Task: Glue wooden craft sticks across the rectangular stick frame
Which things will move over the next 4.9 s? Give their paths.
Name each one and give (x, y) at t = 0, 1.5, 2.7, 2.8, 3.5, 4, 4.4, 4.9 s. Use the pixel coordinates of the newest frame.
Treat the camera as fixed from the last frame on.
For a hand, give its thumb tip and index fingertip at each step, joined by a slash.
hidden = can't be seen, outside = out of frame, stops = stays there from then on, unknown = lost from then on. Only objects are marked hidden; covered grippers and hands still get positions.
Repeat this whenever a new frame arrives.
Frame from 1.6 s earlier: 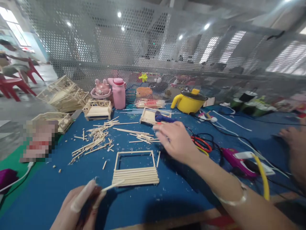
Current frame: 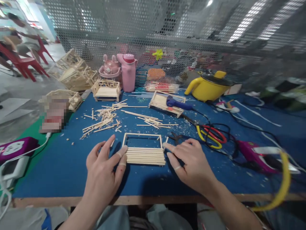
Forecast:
left hand: (122, 156)/(126, 147) (125, 166)/(108, 141) (125, 161)/(112, 142) (125, 161)/(116, 145) (127, 168)/(112, 142) (127, 165)/(118, 147) (125, 162)/(122, 150) (129, 162)/(119, 146)
right hand: (169, 152)/(162, 147) (176, 155)/(169, 146) (157, 161)/(160, 147) (156, 161)/(160, 146) (164, 165)/(169, 147) (164, 166)/(169, 146) (160, 162)/(161, 145) (161, 166)/(171, 142)

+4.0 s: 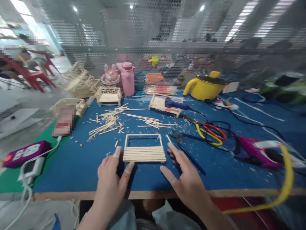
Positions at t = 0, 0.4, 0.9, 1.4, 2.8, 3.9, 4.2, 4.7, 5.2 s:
long wooden craft stick: hidden hidden hidden hidden (178, 116) (181, 154) (174, 160) (163, 153) (155, 142)
left hand: (130, 163)/(121, 146) (128, 160)/(125, 150) (131, 159)/(121, 146) (101, 156)/(103, 160) (98, 157)/(99, 151) (164, 184)/(154, 203) (149, 182)/(141, 194) (118, 159)/(123, 160) (132, 161)/(116, 140)
right hand: (164, 162)/(168, 143) (161, 158)/(160, 143) (161, 162)/(170, 139) (178, 149)/(180, 137) (178, 117)/(178, 123) (194, 143)/(188, 137) (211, 143)/(202, 137) (200, 152)/(212, 160) (173, 144)/(168, 143)

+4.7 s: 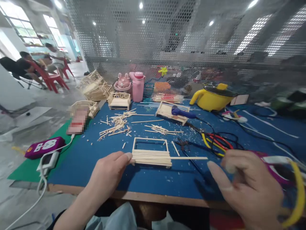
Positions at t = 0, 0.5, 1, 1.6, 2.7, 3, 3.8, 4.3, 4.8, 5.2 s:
long wooden craft stick: (170, 158) (161, 148) (156, 150) (155, 151) (156, 151) (159, 147) (163, 165) (194, 166) (208, 185) (179, 156)
blue-handled cutting pliers: (185, 148) (185, 148) (185, 148) (185, 148) (185, 148) (185, 148) (190, 153) (229, 143) (254, 163) (190, 162)
left hand: (128, 159)/(131, 161) (138, 163)/(125, 142) (138, 160)/(133, 147) (138, 161)/(132, 148) (137, 158)/(124, 142) (139, 159)/(128, 137) (166, 167)/(162, 176) (194, 166)/(197, 186) (208, 183)/(204, 200) (183, 155)/(180, 171)
right hand: (206, 160)/(217, 168) (179, 151)/(173, 150) (173, 151)/(167, 150) (173, 151)/(167, 153) (170, 150)/(170, 155) (179, 150)/(177, 153) (193, 164)/(201, 165) (265, 166)/(259, 189) (240, 206)/(214, 154) (211, 195)/(190, 156)

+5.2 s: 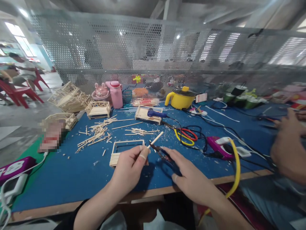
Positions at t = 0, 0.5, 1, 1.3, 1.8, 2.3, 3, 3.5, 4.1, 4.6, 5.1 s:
long wooden craft stick: (146, 149) (148, 151) (142, 154) (151, 173) (126, 168) (129, 151) (130, 152) (130, 151) (129, 150) (128, 150) (137, 150)
blue-handled cutting pliers: (162, 154) (162, 157) (157, 160) (165, 142) (158, 140) stops
left hand: (148, 148)/(148, 162) (151, 153)/(149, 165) (150, 149)/(150, 167) (153, 175)/(164, 174) (132, 170)/(143, 154) (116, 160)/(111, 148) (117, 160)/(114, 151) (118, 160)/(114, 152) (118, 159)/(114, 151) (116, 159)/(109, 148) (133, 159)/(134, 148)
right hand: (177, 177)/(161, 149) (176, 174)/(160, 152) (172, 168)/(163, 147) (168, 147)/(170, 138) (146, 168)/(142, 169) (143, 148)/(143, 151) (147, 154)/(140, 146) (146, 157)/(144, 143) (145, 157)/(141, 143) (145, 157)/(141, 144) (145, 157)/(141, 145)

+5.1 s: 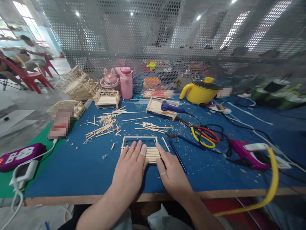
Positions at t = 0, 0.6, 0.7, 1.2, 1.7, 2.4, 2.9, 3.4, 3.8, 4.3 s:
left hand: (144, 158)/(146, 146) (145, 158)/(146, 147) (145, 157)/(146, 147) (145, 156)/(144, 146) (128, 157)/(123, 141) (154, 171)/(142, 144) (158, 174)/(145, 147) (158, 169)/(145, 147) (154, 165)/(143, 147) (147, 157)/(145, 142)
right hand: (159, 158)/(154, 143) (159, 159)/(160, 142) (156, 161)/(152, 143) (150, 161)/(144, 148) (147, 159)/(144, 147) (143, 170)/(143, 148) (184, 169)/(186, 151) (157, 157)/(152, 145) (156, 157)/(151, 146) (154, 160)/(144, 147)

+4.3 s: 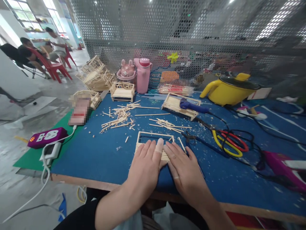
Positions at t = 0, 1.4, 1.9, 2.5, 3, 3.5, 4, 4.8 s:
long wooden craft stick: hidden (154, 148) (157, 147) (158, 147) (158, 147) (158, 147) (154, 132) (125, 147)
left hand: (164, 157)/(161, 141) (141, 153)/(138, 143) (140, 152)/(139, 142) (140, 151)/(137, 142) (156, 152)/(160, 143) (152, 153)/(160, 146) (157, 136)/(159, 137) (124, 151)/(126, 151)
right hand: (170, 161)/(161, 146) (172, 162)/(182, 142) (171, 161)/(177, 143) (171, 160)/(164, 149) (171, 161)/(163, 150) (235, 160)/(230, 167) (190, 109)/(191, 104) unknown

